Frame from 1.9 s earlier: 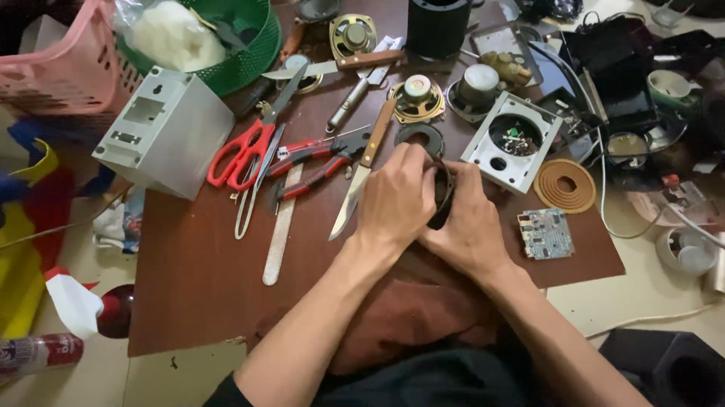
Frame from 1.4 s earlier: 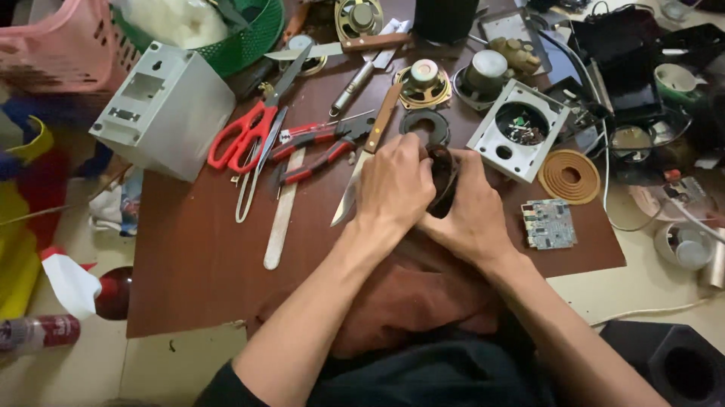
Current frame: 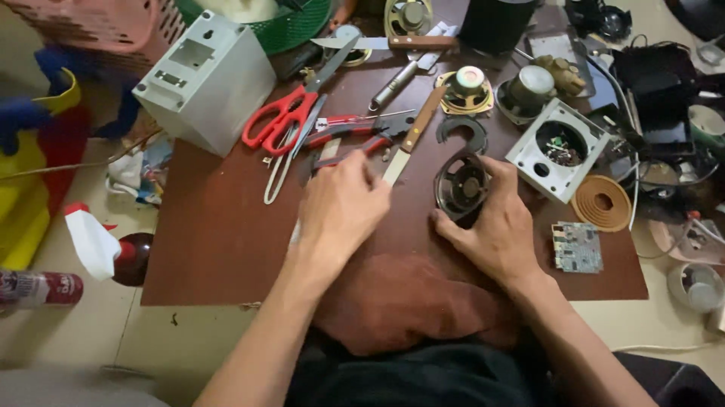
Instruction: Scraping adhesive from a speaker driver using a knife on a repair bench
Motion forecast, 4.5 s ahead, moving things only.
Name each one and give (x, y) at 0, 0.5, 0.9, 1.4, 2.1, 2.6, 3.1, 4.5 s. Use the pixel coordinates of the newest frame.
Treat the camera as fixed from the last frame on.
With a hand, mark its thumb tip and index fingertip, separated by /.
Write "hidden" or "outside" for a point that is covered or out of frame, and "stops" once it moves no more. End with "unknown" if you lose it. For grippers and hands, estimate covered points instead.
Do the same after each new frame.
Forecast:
small black speaker driver frame: (461, 185) (459, 184) (461, 184) (453, 185) (443, 183) (442, 178) (445, 185) (443, 185)
knife with light wooden handle: (406, 150) (402, 153) (396, 123) (373, 173) (372, 173) (376, 189) (382, 196) (370, 191)
left hand: (375, 183)/(366, 184) (393, 200)/(375, 181) (401, 181)/(396, 176) (428, 186)/(431, 178) (421, 174)/(421, 172) (423, 195)/(423, 192) (425, 202)/(424, 199) (416, 196)/(419, 194)
right hand: (434, 217)/(480, 160) (427, 216)/(478, 158) (428, 215)/(477, 160) (423, 212)/(460, 161) (415, 212)/(448, 165) stops

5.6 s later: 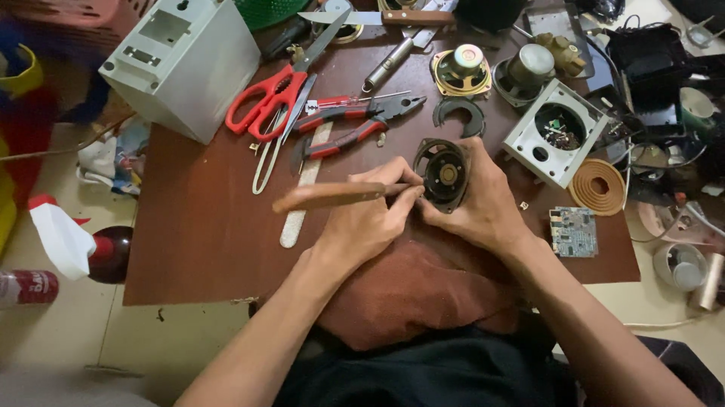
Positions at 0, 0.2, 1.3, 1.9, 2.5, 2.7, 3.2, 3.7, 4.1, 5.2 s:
knife with light wooden handle: (374, 191) (370, 186) (365, 129) (382, 100) (386, 103) (391, 104) (390, 108) (390, 109) (389, 109) (404, 121)
left hand: (420, 190)/(420, 188) (420, 191)/(419, 189) (417, 158)/(397, 165) (420, 156)/(405, 155) (421, 158)/(406, 159) (424, 159)/(406, 167) (420, 160)/(410, 162) (420, 162)/(408, 165) (424, 165)/(407, 172) (421, 169)/(413, 169)

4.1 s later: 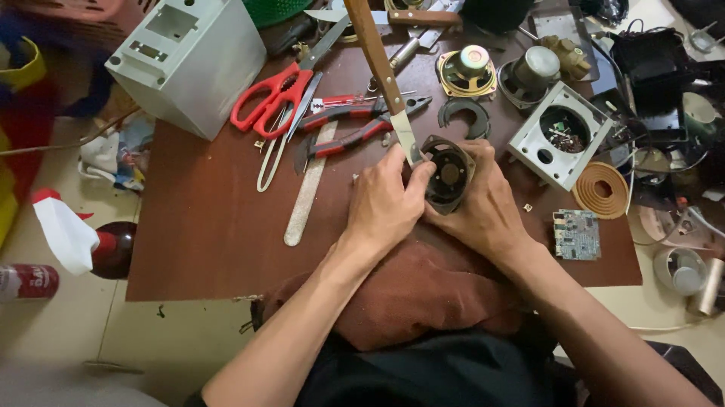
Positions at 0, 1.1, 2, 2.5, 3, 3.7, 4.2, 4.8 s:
knife with light wooden handle: (397, 109) (412, 121) (414, 125) (419, 131) (419, 137) (412, 136) (401, 133) (405, 142)
left hand: (431, 166)/(414, 172) (428, 169)/(420, 169) (434, 170)/(423, 174) (435, 170)/(426, 175) (436, 174)/(425, 181) (436, 171)/(429, 175) (430, 167)/(426, 171) (433, 168)/(431, 169)

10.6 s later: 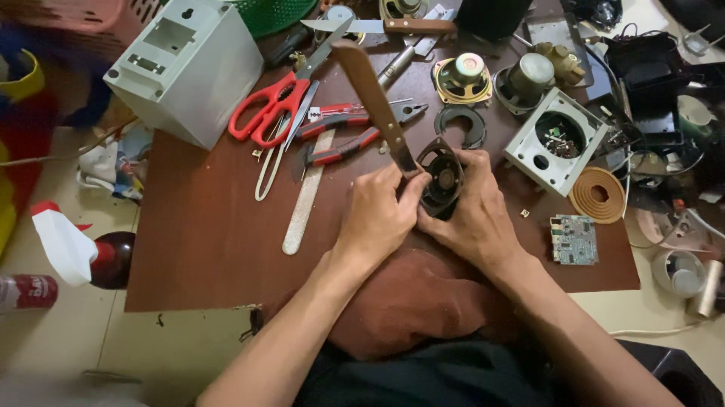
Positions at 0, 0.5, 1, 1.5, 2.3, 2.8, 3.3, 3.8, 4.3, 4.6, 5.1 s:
knife with light wooden handle: (393, 136) (394, 147) (389, 141) (384, 139) (389, 146) (376, 141) (381, 146) (384, 139) (383, 141) (387, 143) (389, 147)
left hand: (423, 174)/(419, 183) (424, 176)/(424, 177) (431, 189)/(432, 175) (427, 185)/(427, 176) (426, 182)/(426, 179) (430, 185)/(424, 180) (422, 178)/(423, 174) (423, 183)/(420, 180) stops
right hand: (417, 205)/(456, 156) (417, 205)/(454, 155) (418, 199)/(455, 149) (416, 203)/(449, 148) stops

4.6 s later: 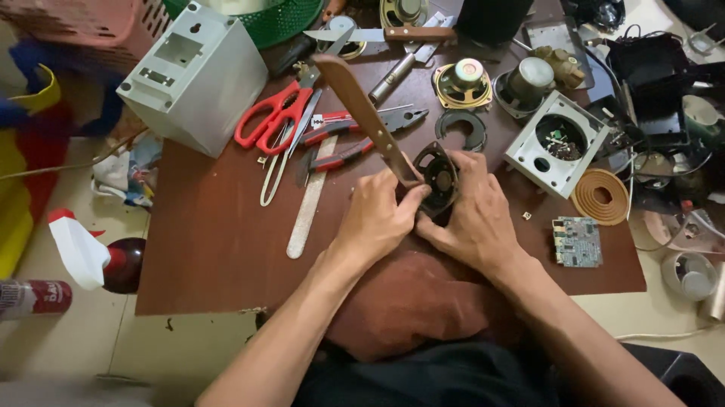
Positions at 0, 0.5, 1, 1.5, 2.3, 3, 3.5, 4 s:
knife with light wooden handle: (387, 148) (390, 152) (392, 153) (381, 154) stops

